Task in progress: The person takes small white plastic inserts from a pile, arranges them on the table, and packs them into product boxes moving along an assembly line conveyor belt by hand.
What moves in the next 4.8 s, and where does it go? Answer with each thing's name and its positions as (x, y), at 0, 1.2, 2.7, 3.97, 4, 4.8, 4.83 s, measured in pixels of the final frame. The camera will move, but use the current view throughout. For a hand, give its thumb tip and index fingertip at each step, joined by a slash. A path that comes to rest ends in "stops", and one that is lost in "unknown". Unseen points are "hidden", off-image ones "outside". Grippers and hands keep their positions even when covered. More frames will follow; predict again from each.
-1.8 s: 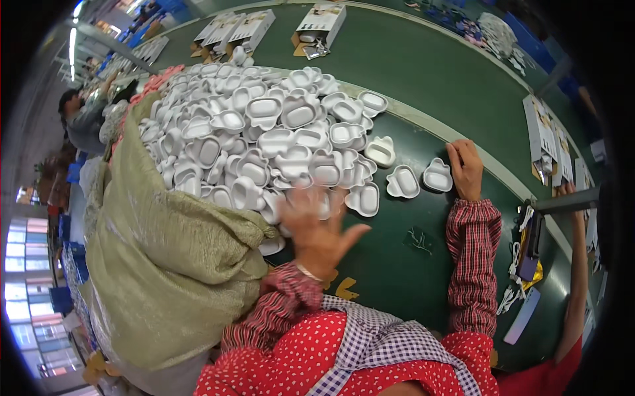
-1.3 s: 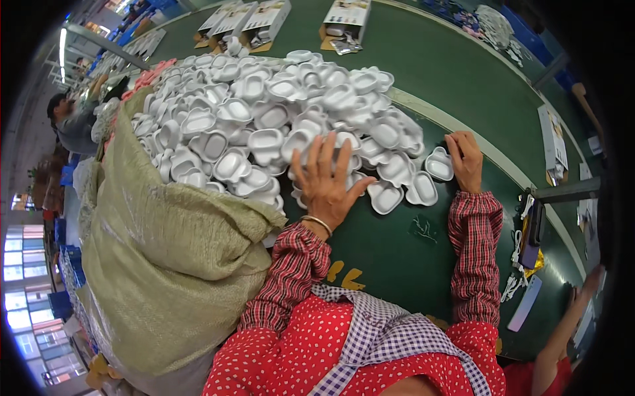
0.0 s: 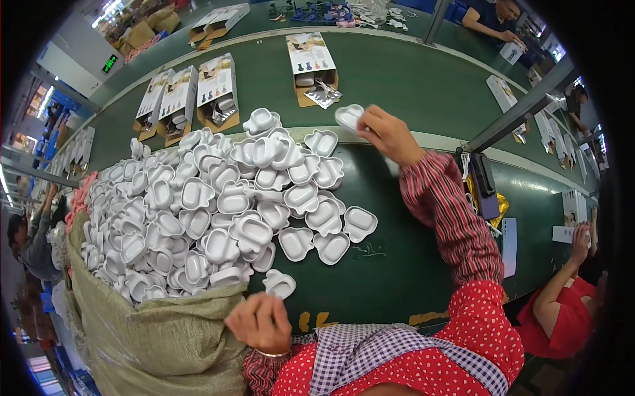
left hand: (276, 297)/(269, 296) (432, 292)/(426, 284) (427, 290)/(427, 282) (426, 288)/(422, 280) (425, 288)/(420, 280) (436, 285)/(426, 275) (436, 285)/(426, 275)
right hand: (362, 133)/(365, 128) (328, 102)/(321, 98) (288, 133)/(282, 131) (326, 144)/(326, 140) (323, 145)/(324, 141) (338, 141)/(339, 138) (338, 141)/(339, 138)

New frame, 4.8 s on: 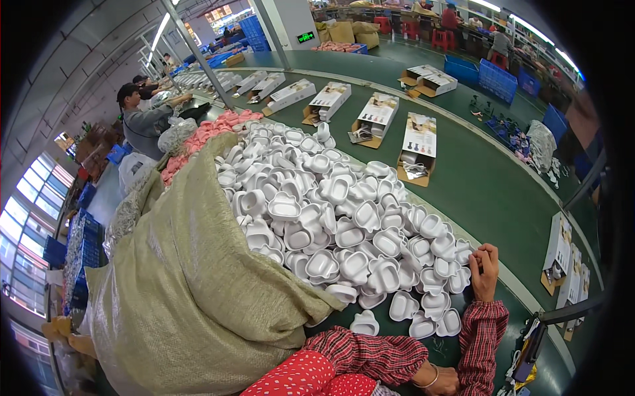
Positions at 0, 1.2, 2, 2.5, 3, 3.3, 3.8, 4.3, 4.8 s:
white plastic insert: (462, 251) (479, 218) hidden hidden hidden hidden hidden hidden hidden
white plastic insert: hidden hidden (436, 229) (481, 241) (495, 255) (519, 236) hidden hidden hidden
white plastic insert: hidden hidden hidden hidden (441, 275) (441, 275) (441, 275) (439, 270) (518, 238)
right hand: (473, 258)/(475, 257) (476, 232)/(479, 230) (440, 241)/(438, 232) (487, 242)/(485, 247) (490, 268)/(496, 265) (515, 246)/(520, 245) (524, 250)/(528, 243) (456, 289)/(457, 282) (516, 247)/(519, 237)

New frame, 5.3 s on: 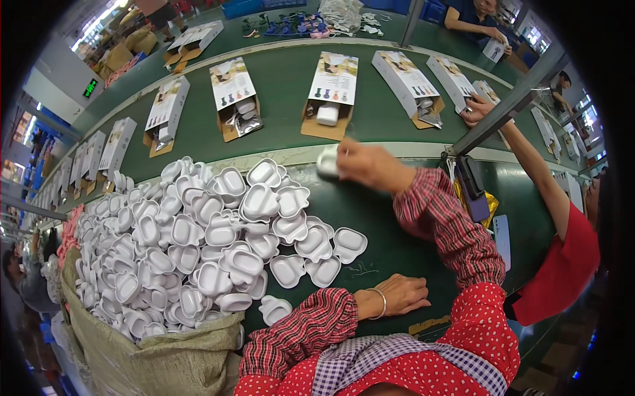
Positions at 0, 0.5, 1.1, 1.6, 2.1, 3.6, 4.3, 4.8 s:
white plastic insert: (349, 244) (349, 244) (336, 146) hidden hidden hidden hidden hidden
white plastic insert: hidden hidden hidden hidden hidden (224, 148) (254, 139) (255, 121)
left hand: (425, 304)/(417, 296) (427, 305)/(418, 297) (423, 303)/(415, 296) (401, 308)/(400, 299) (423, 318)/(415, 309) (396, 310)/(391, 301) (382, 315)/(377, 306) (370, 318)/(366, 307)
right hand: (341, 177)/(344, 168) (346, 174)/(345, 167) (352, 160)/(355, 151) (332, 134)/(336, 126) (317, 236)/(314, 226) (320, 191)/(320, 180) (280, 140)/(272, 138) (271, 122)/(271, 120)

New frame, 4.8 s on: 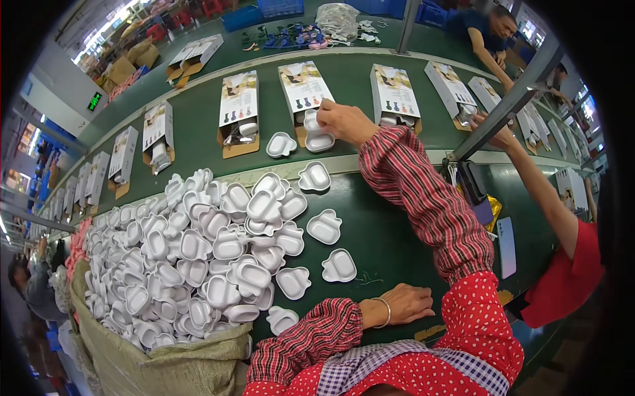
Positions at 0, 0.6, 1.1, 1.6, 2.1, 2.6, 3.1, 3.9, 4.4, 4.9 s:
white plastic insert: (319, 142) (349, 141) hidden hidden hidden hidden hidden hidden hidden hidden
white plastic insert: (281, 145) (281, 145) (281, 145) (298, 121) (347, 89) hidden hidden hidden hidden hidden
white plastic insert: (315, 177) (315, 177) (315, 177) (315, 177) (315, 177) (299, 130) hidden hidden hidden hidden
white plastic insert: hidden hidden hidden (274, 178) (274, 178) (274, 178) (274, 178) (253, 186) (278, 124) hidden
white plastic insert: (324, 227) (324, 227) (324, 227) (324, 227) (324, 227) (324, 227) (324, 227) (324, 227) (324, 227) (263, 221)
left hand: (429, 314)/(422, 306) (422, 318)/(413, 310) (427, 305)/(420, 298) (416, 293)/(405, 290) (420, 301)/(411, 295) (415, 300)/(406, 294) (406, 306)/(399, 298) (367, 316)/(364, 308) (352, 312)/(346, 305) (353, 313)/(345, 305)
right hand: (326, 126)/(325, 123) (349, 151)/(351, 146) (360, 141)/(359, 134) (338, 142)/(339, 138) (351, 122)/(349, 111) (306, 141)/(305, 137) (285, 170)/(279, 152) (263, 205)/(262, 196) (294, 131)/(297, 128) (259, 232)/(255, 225)

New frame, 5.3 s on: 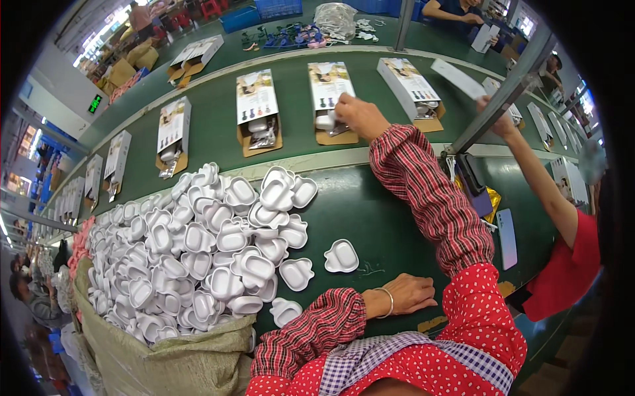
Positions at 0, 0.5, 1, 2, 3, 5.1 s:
white plastic insert: (303, 191) (306, 193) (331, 116) hidden hidden hidden
white plastic insert: hidden hidden (308, 147) (335, 141) hidden hidden
white plastic insert: hidden hidden (336, 201) (336, 201) (336, 201) (270, 145)
left hand: (432, 304)/(424, 297) (432, 305)/(423, 298) (428, 308)/(422, 300) (421, 314)/(412, 306) (424, 300)/(415, 292) (412, 293)/(407, 286)
right hand: (341, 120)/(338, 115) (318, 197)/(316, 191) (342, 124)/(342, 119) (335, 155)/(335, 151) (300, 190)/(292, 184) (279, 154)/(282, 146)

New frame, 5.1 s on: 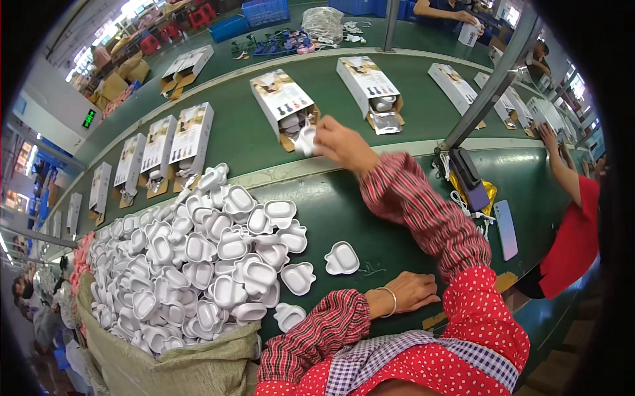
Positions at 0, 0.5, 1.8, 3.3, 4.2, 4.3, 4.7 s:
white plastic insert: hidden (239, 155) (306, 126) hidden hidden hidden hidden
white plastic insert: (280, 211) (280, 211) (280, 211) (275, 210) (280, 228) (278, 214) (300, 125)
right hand: (317, 152)/(321, 144) (300, 185)/(295, 180) (312, 125)/(314, 120) (296, 222)/(292, 213) (304, 245)/(298, 238) (303, 224)/(300, 219) (310, 124)/(304, 117)

